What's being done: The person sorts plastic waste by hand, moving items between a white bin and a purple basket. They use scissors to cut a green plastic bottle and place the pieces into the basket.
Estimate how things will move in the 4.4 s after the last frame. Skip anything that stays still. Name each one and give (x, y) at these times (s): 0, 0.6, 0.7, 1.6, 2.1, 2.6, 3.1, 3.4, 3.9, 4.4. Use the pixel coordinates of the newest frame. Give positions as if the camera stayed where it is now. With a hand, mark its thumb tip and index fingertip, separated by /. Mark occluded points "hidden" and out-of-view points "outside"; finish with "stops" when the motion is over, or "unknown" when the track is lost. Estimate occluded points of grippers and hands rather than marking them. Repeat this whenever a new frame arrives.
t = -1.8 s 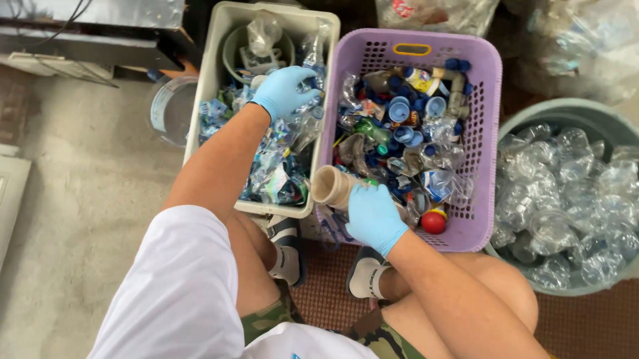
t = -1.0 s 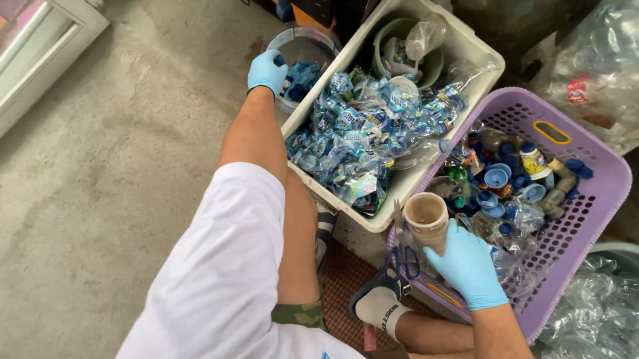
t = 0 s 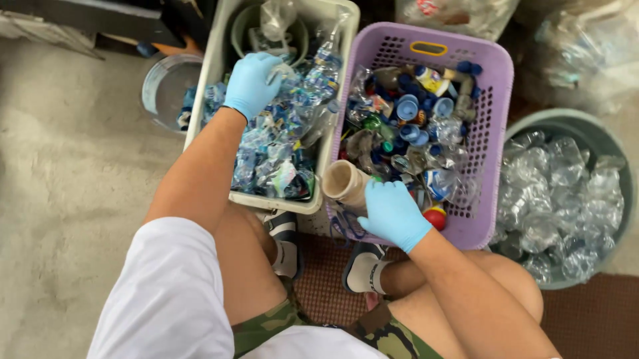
stack of beige plastic cups: (354, 188) (362, 192) (364, 192) (359, 191) (355, 188) (349, 188) (348, 188) (348, 189) (356, 195) (373, 198)
dark blue bottle cap: hidden hidden hidden (391, 87) (245, 55) (156, 92) hidden hidden hidden hidden
left hand: (279, 73)/(282, 60) (383, 110)/(384, 108) (385, 110)/(386, 110) (390, 87)/(394, 92) (249, 54)/(258, 58) (156, 97)/(163, 91) (180, 72)/(187, 66) (289, 76)/(295, 68) (390, 128)/(390, 124) (380, 141)/(377, 141)
right hand: (359, 221)/(374, 191) (358, 214)/(366, 198) (360, 210)/(366, 198) (361, 212)/(362, 204) (358, 221)/(372, 193) (356, 208)/(369, 188) (355, 209)/(368, 190) (355, 224)/(367, 195) (354, 228)/(361, 211) (353, 217)/(349, 203)

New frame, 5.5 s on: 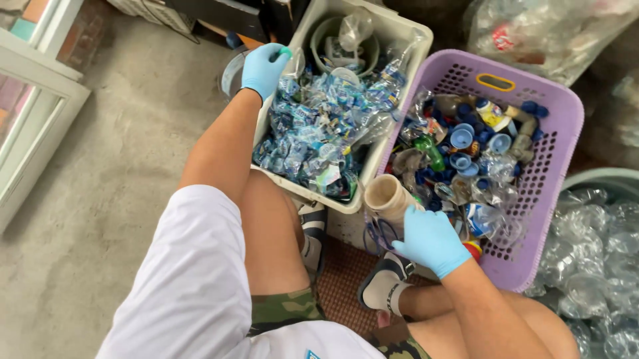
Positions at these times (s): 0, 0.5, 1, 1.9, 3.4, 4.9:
teal bottle cap: (286, 52) (247, 75) hidden hidden hidden hidden
left hand: (286, 53)/(287, 53) (246, 76)/(248, 84) (244, 58)/(247, 54) (373, 103)/(381, 88) (437, 100)/(428, 103) (294, 48)/(292, 41)
right hand: (395, 244)/(413, 220) (392, 228)/(408, 206) (391, 230)/(407, 206) (392, 246)/(408, 221) (389, 233)/(393, 223) (388, 227)/(407, 201)

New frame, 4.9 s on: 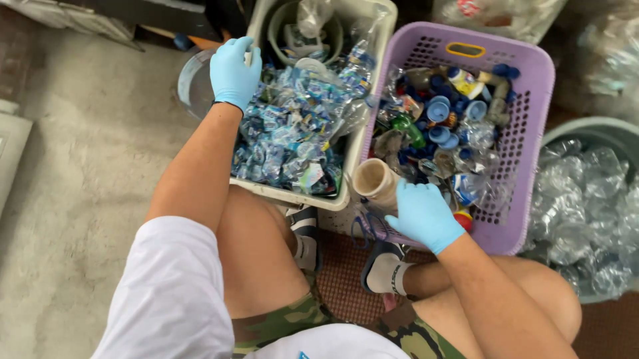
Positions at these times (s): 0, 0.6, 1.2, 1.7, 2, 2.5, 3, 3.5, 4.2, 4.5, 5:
stack of beige plastic cups: (382, 186) (392, 195) (406, 198) (405, 198) (406, 200) (408, 199) (398, 200) stops
handful of blue bottle caps: hidden hidden hidden hidden hidden hidden hidden hidden (424, 145) (431, 142) (448, 147)
left hand: (257, 49)/(253, 41) (412, 146)/(412, 138) (433, 158)/(440, 123) (428, 148)/(441, 129) (427, 149)/(440, 130) (420, 145)/(438, 139) (425, 161)/(427, 155) (422, 159)/(419, 150) (425, 152)/(422, 138) (423, 138)/(423, 133) (444, 141)/(449, 131)
right hand: (387, 219)/(402, 189) (382, 228)/(394, 197) (385, 216)/(382, 197) (381, 215)/(378, 196) (383, 218)/(382, 198) (432, 196)/(435, 196) (424, 169)/(450, 143) (419, 169)/(439, 140) (415, 153)/(432, 135) (417, 145)/(434, 133) (466, 130)/(466, 135)

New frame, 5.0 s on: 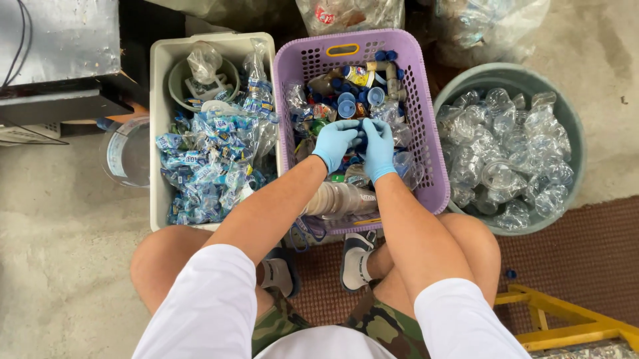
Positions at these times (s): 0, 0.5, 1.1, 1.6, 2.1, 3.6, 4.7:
handful of blue bottle caps: (360, 138) (356, 140) (361, 143) (356, 144) (348, 146) stops
left hand: (357, 133)/(359, 123) (352, 132)/(353, 126) (218, 114)/(213, 102) (152, 161)/(146, 158) (141, 128)/(139, 126) (248, 100)/(247, 89) (146, 125)/(143, 123)
right hand: (365, 118)/(369, 122) (360, 121)/(356, 130) (363, 122)/(356, 128) (355, 122)/(349, 130) (346, 125)/(341, 130) (351, 122)/(345, 124) (344, 123)/(338, 128)

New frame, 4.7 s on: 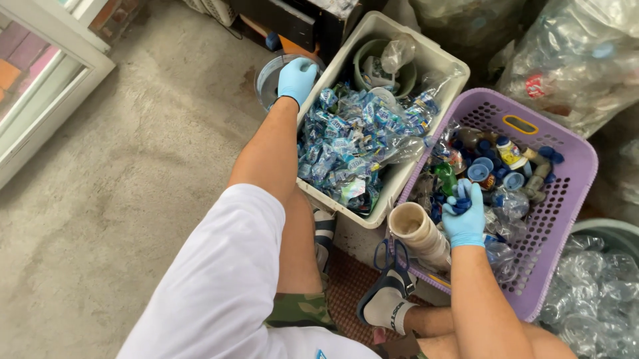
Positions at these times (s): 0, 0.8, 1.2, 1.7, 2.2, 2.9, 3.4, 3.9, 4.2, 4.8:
handful of blue bottle caps: (461, 203) (484, 212) (483, 205) (465, 198) (461, 197) (468, 200) (485, 213) (473, 201) (464, 200) (456, 195)
dark blue bottle cap: hidden hidden hidden hidden hidden hidden hidden (476, 194) (426, 110) (284, 71)
left hand: (318, 68)/(313, 64) (484, 224)/(490, 213) (484, 207)/(486, 198) (370, 91)/(361, 87) (287, 84)/(284, 83) (428, 113)/(429, 114) (481, 227)/(492, 215) (471, 196)/(480, 187) (426, 111)/(427, 112) (282, 76)/(287, 78)
right hand: (474, 182)/(465, 181) (506, 192)/(494, 189) (506, 191)/(492, 187) (481, 181)/(472, 180) (474, 179)/(466, 181) (486, 184)/(476, 181) (509, 195)/(494, 188) (498, 191)/(482, 186) (482, 183)/(474, 185) (471, 179)/(462, 180)

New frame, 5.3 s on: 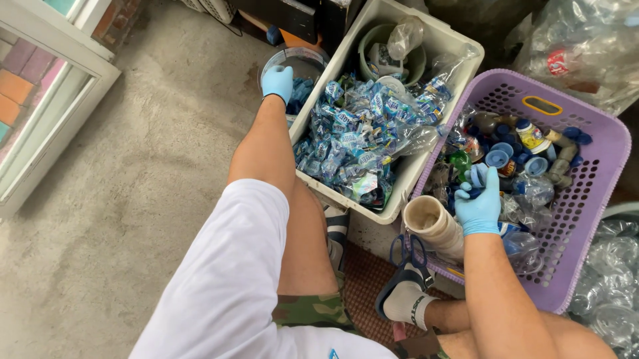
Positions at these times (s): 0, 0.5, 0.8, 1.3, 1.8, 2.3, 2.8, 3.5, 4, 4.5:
handful of blue bottle caps: (475, 184) (486, 186) (500, 190) (509, 189) (485, 183) (478, 179) (470, 170) (488, 190) (481, 179) (465, 171)
dark blue bottle cap: hidden hidden hidden (488, 178) (352, 52) hidden hidden hidden hidden hidden
light blue bottle cap: hidden hidden hidden hidden hidden hidden hidden (481, 182) (477, 151) (318, 56)
left hand: (295, 69)/(288, 69) (449, 110)/(455, 108) (493, 198)/(497, 185) (487, 184)/(492, 177) (349, 51)/(355, 51) (278, 86)/(280, 94) (391, 78)/(394, 67) (477, 190)/(484, 184) (462, 155)/(464, 153) (311, 62)/(310, 68)
right hand: (490, 166)/(478, 172) (508, 169)/(494, 168) (524, 184)/(509, 178) (535, 185)/(516, 177) (503, 175)/(490, 177) (493, 171)/(482, 174) (483, 164)/(474, 159) (475, 191)/(491, 177) (476, 183)/(499, 167) (464, 173)/(476, 161)

